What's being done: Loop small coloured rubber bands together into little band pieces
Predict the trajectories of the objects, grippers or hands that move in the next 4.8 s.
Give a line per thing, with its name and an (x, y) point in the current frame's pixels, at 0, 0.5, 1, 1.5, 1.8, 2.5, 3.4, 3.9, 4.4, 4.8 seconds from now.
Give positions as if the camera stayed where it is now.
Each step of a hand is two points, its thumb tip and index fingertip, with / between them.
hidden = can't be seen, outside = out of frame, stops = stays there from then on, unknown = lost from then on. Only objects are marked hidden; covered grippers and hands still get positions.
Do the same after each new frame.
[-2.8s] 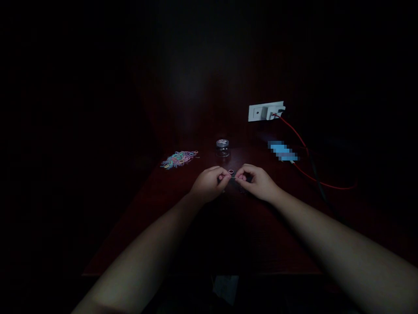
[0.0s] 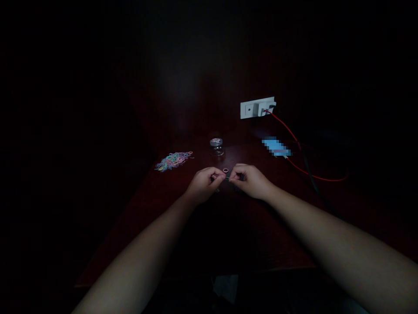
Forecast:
yellow-green rubber band piece: (227, 179) (228, 178) (228, 179) (226, 180) (215, 186) (216, 187) hidden hidden (214, 189) (214, 189)
left hand: (224, 177)/(224, 177) (224, 181)/(224, 180) (223, 181)/(224, 180) (220, 181)/(222, 181) (211, 183)/(213, 184) (215, 185)/(219, 184) (214, 189)/(219, 192) (209, 188)/(219, 191) (199, 175)/(205, 174) (182, 173)/(175, 170)

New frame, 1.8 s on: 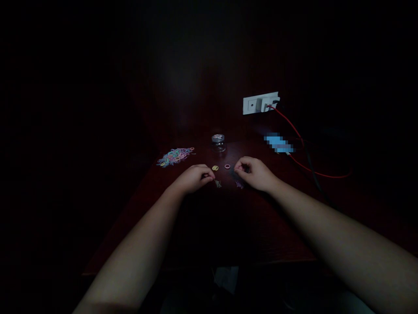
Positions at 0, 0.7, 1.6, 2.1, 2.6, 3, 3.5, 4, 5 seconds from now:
left hand: (213, 178)/(215, 179) (216, 180)/(220, 179) (216, 184)/(221, 187) (211, 183)/(220, 186) (200, 171)/(207, 170) (184, 168)/(176, 165) (182, 168)/(177, 165) (178, 164)/(178, 164) (179, 163)/(179, 164)

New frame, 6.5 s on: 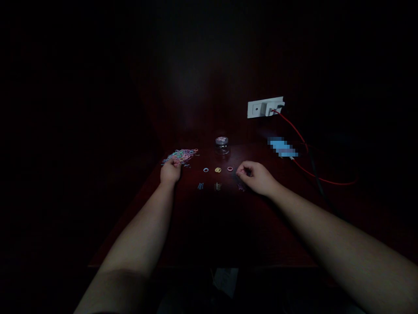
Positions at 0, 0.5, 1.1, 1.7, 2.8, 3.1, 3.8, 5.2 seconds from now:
left hand: (179, 165)/(179, 164) (190, 168)/(190, 166) (201, 159)/(201, 158) (232, 177)/(223, 171) (229, 179)/(229, 178) (229, 179)/(229, 179) (228, 174)/(228, 178) (228, 178)/(227, 178)
right hand: (238, 174)/(239, 177) (238, 173)/(239, 177) (237, 174)/(239, 177) (232, 178)/(229, 177) (235, 176)/(232, 176) (235, 176)/(232, 176) (235, 174)/(234, 177) (231, 184)/(231, 172)

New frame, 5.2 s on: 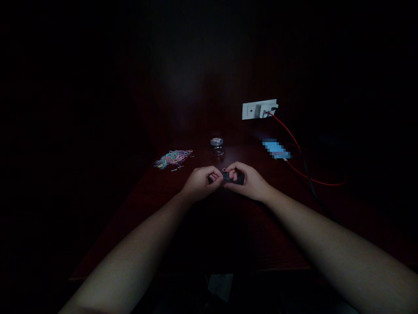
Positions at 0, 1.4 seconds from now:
right hand: (226, 186)/(226, 174) (230, 179)/(228, 180)

